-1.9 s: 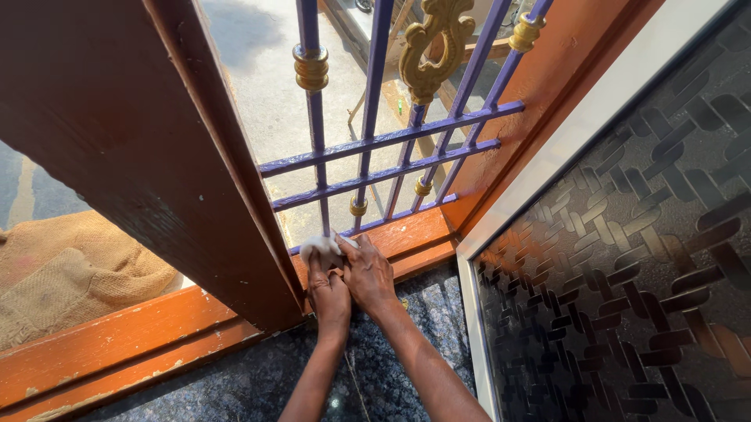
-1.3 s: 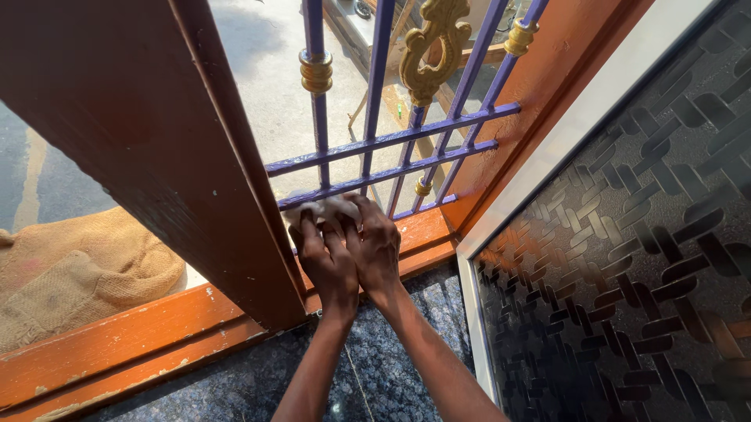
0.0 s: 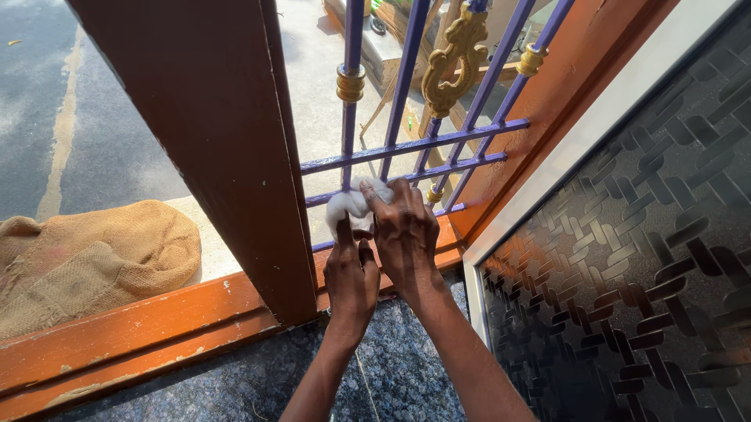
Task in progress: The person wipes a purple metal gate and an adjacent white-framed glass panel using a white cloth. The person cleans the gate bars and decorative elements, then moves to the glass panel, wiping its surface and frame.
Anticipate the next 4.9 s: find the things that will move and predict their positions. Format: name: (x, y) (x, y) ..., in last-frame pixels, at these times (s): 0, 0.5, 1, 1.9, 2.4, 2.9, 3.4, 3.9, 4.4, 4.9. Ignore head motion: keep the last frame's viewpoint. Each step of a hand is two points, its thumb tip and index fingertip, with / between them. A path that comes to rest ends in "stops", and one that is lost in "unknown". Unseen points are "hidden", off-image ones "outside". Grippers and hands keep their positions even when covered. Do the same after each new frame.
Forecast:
white cloth: (357, 203) (376, 197) (455, 181) (513, 162) (534, 151) (530, 133) (712, 24) outside outside outside
left hand: (362, 251)/(337, 208) (387, 238)/(370, 219) (438, 223)/(440, 192) (497, 184)/(497, 182) (492, 161)/(526, 152) (495, 155)/(495, 156) (642, 80)/(671, 51) outside outside outside
right hand: (371, 211)/(365, 181) (390, 208)/(389, 177) (475, 189)/(472, 167) (513, 175)/(519, 177) (535, 161)/(541, 162) (537, 140)/(554, 134) (746, 46)/outside outside outside outside

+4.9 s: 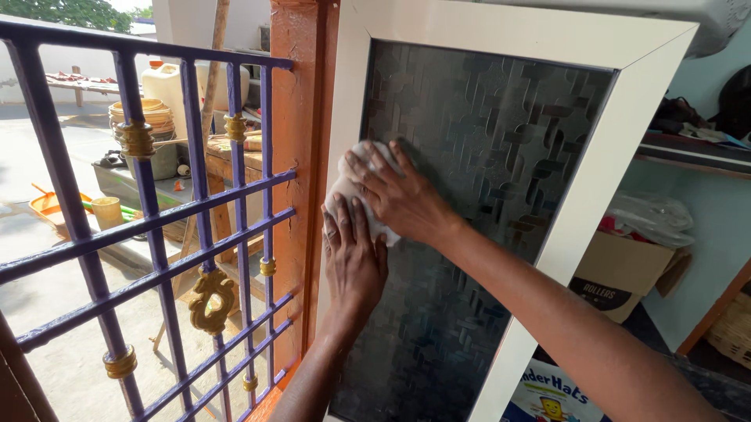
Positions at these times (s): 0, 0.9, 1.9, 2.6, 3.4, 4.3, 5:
white cloth: (365, 188) (388, 55) (483, 37) (467, 30) (395, 27) (364, 56) (348, 140)
left hand: (379, 234)/(354, 201) (391, 98)/(379, 40) (463, 64)/(466, 4) (436, 33)/outside (379, 28)/outside (355, 106)/(346, 60) (344, 202)/(325, 168)
right hand: (367, 198)/(351, 170) (400, 23)/(419, 39) (487, 2)/(510, 23) outside/(505, 6) outside (375, 42)/(379, 6) (343, 154)/(333, 129)

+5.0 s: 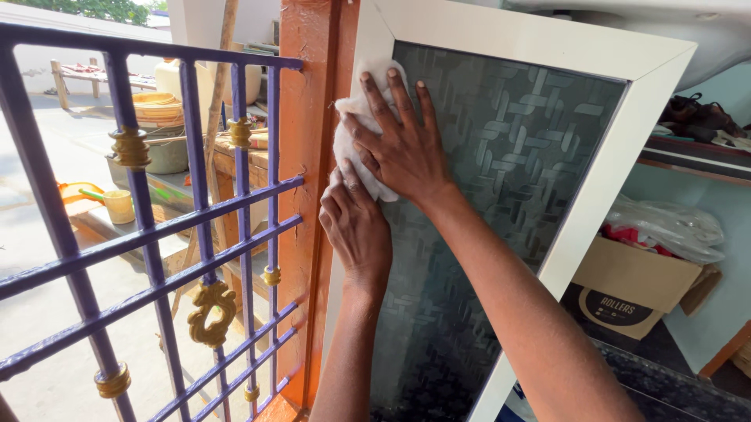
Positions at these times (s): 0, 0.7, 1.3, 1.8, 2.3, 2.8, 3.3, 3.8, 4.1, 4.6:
white cloth: (365, 131) (354, 202) (354, 269) (383, 243) (414, 207) (433, 180) (433, 202) (428, 129) (449, 130) (538, 146)
left hand: (359, 199)/(341, 162) (363, 260)/(334, 228) (349, 318)/(348, 285) (389, 303)/(374, 261) (442, 272)/(402, 232) (447, 247)/(412, 206) (433, 263)/(414, 223) (428, 212)/(404, 156) (440, 210)/(422, 153) (510, 224)/(511, 171)
right hand: (359, 147)/(348, 118) (338, 220)/(335, 195) (346, 285)/(330, 260) (374, 269)/(365, 225) (374, 228)/(383, 180) (404, 174)/(401, 142) (406, 220)/(401, 182) (400, 129)/(394, 79) (421, 127)/(423, 79) (519, 145)/(536, 99)

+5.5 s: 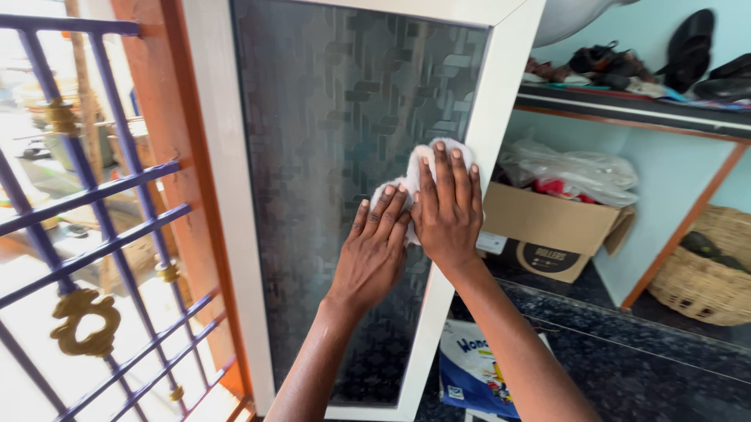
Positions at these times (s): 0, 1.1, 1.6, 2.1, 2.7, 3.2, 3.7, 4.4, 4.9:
white cloth: (425, 188) (377, 150) (360, 154) (358, 158) (356, 160) (360, 160) (368, 140) (416, 104) (410, 178)
left hand: (401, 241)/(406, 205) (315, 101)/(311, 98) (314, 106)/(302, 98) (309, 112)/(292, 98) (312, 116)/(287, 98) (326, 113)/(292, 98) (364, 206)/(350, 161) (425, 168)/(409, 105) (413, 238)/(404, 180)
right hand: (416, 190)/(424, 159) (349, 153)/(379, 117) (338, 157)/(368, 122) (337, 160)/(367, 126) (337, 164)/(366, 127) (339, 164)/(369, 127) (358, 141)/(389, 105) (413, 108)/(464, 73) (404, 179)/(455, 162)

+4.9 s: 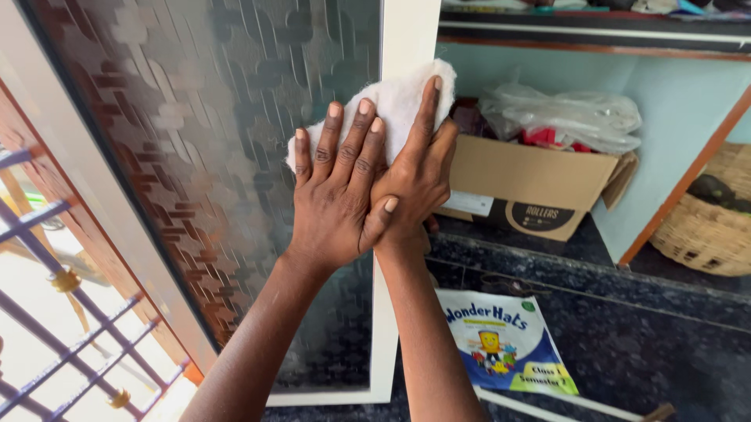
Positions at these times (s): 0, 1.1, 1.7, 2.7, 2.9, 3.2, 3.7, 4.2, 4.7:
white cloth: (381, 115) (368, 292) (405, 349) outside outside outside outside outside outside
left hand: (394, 196)/(374, 120) (377, 361)/(380, 304) (385, 406)/(411, 371) outside outside outside outside outside outside
right hand: (374, 119)/(438, 81) (365, 291)/(408, 275) (410, 356)/(446, 336) outside outside outside outside outside outside/(443, 421)

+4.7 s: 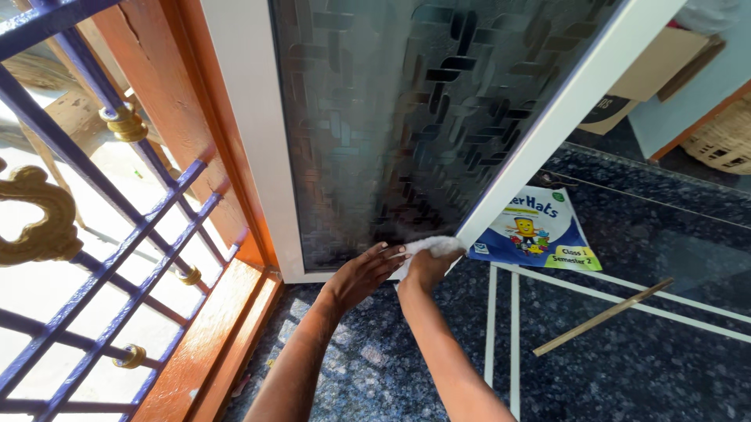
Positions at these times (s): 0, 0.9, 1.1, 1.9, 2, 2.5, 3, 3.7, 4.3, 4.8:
white cloth: (425, 250) (423, 129) (405, 65) (315, 26) (311, 2) outside outside outside outside outside
left hand: (375, 282)/(403, 260) (385, 204)/(396, 166) (389, 179)/(389, 127) (343, 133)/(327, 86) (343, 122)/(323, 72) outside outside outside outside unknown
right hand: (425, 256)/(465, 250) (395, 130)/(448, 91) (365, 78)/(404, 16) (284, 63)/(224, 27) (278, 47)/outside outside outside unknown

